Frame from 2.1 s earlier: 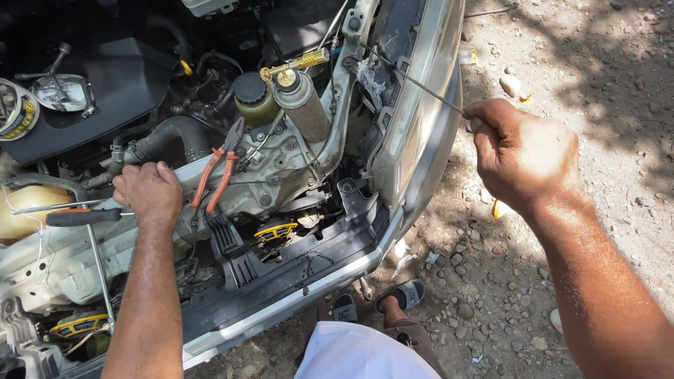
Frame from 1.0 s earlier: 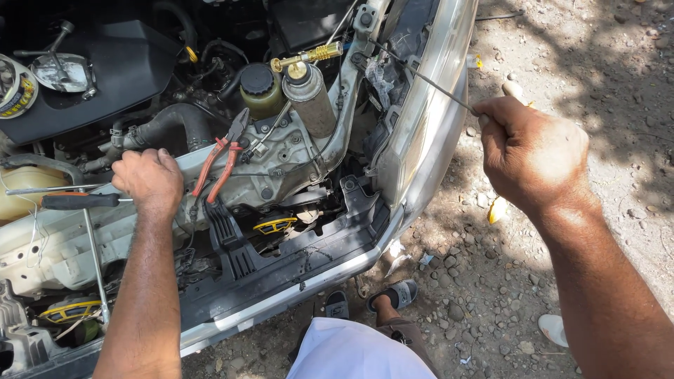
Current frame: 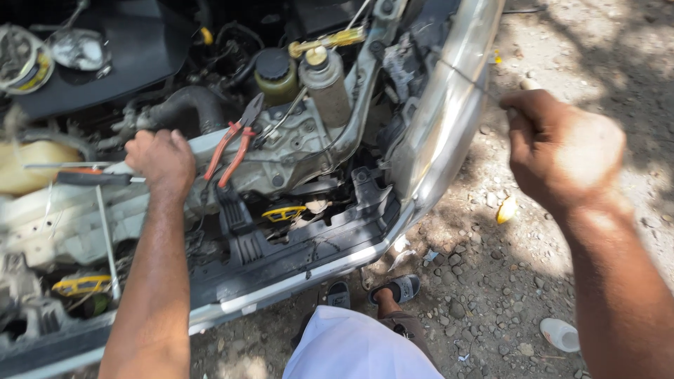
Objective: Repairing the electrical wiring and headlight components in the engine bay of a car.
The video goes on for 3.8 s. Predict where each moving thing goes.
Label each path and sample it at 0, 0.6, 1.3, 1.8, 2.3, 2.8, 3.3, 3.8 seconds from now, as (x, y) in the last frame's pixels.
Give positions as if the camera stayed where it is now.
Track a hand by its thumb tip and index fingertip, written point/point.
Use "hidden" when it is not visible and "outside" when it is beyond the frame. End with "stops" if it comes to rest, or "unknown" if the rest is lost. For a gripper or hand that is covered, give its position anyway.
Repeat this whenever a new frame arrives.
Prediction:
thin metal rod: (472, 81) (381, 250) (353, 252) (345, 250) (330, 257) (313, 260) (319, 257) (328, 259)
right hand: (508, 108)/(501, 101) (411, 255)/(406, 249) (377, 261)/(371, 247) (370, 262)/(362, 248) (350, 272)/(346, 263) (330, 275)/(336, 267) (335, 261)/(335, 255) (346, 267)/(345, 261)

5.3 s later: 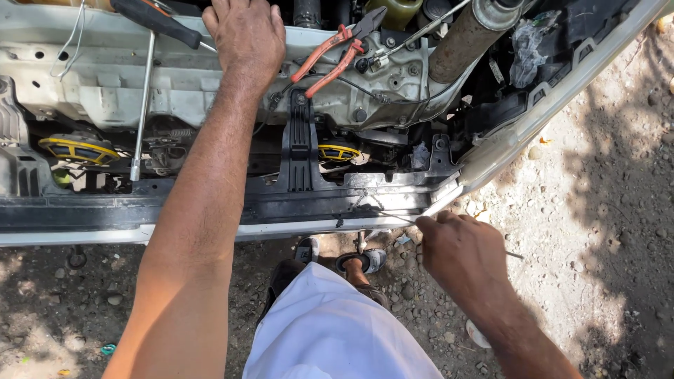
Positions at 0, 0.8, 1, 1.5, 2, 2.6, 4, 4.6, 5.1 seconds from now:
thin metal rod: (402, 219) (405, 218) (404, 216) (403, 220) (400, 223) (396, 218) (386, 214) (391, 229) (391, 225)
right hand: (429, 231)/(420, 226) (430, 234)/(425, 225) (426, 234)/(424, 226) (426, 247)/(423, 234) (424, 247)/(418, 236) (421, 238)/(412, 231) (410, 231)/(411, 228) (414, 247)/(414, 240) (416, 244)/(412, 233)

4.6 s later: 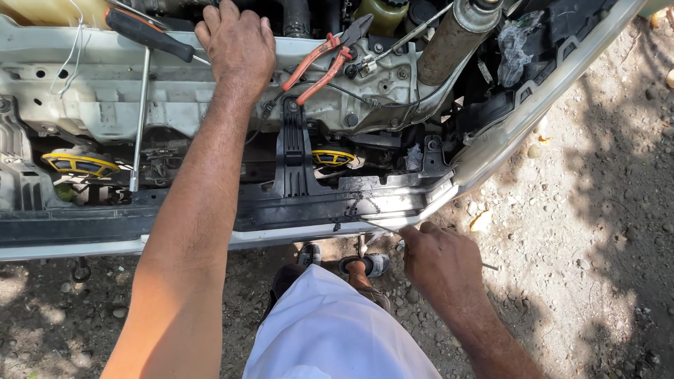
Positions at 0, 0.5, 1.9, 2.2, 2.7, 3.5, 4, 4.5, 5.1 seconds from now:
left hand: (266, 19)/(252, 23) (265, 20)/(252, 23) (265, 20)/(252, 25) (265, 19)/(254, 24) (266, 18)/(254, 24) (271, 20)/(258, 25) (262, 28)/(249, 28) (258, 21)/(243, 28) (221, 30)/(215, 36)
right hand: (409, 247)/(410, 240) (411, 244)/(407, 233) (411, 244)/(408, 234) (409, 245)/(408, 236) (411, 244)/(408, 234) (402, 248)/(404, 236) (396, 246)/(402, 243) (395, 252)/(405, 251) (389, 247)/(395, 245)

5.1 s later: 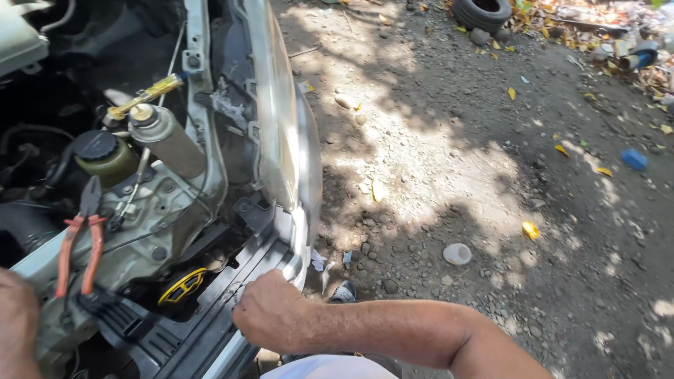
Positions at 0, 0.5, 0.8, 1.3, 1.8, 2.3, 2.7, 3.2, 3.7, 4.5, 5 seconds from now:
thin metal rod: hidden hidden hidden (257, 299) (253, 306) (254, 305) (253, 307) (252, 310) (236, 317) (266, 151) (258, 126)
left hand: (8, 288)/(11, 294) (2, 280)/(0, 292) outside outside outside outside outside outside outside outside outside
right hand: (260, 326)/(264, 318) (259, 326)/(260, 315) (259, 330)/(261, 320) (289, 295)/(277, 295) (287, 304)/(272, 301) (285, 305)/(272, 299) (288, 305)/(270, 300) (283, 307)/(271, 305) (263, 318)/(262, 312) (299, 169)/(287, 161) (298, 144)/(282, 132)

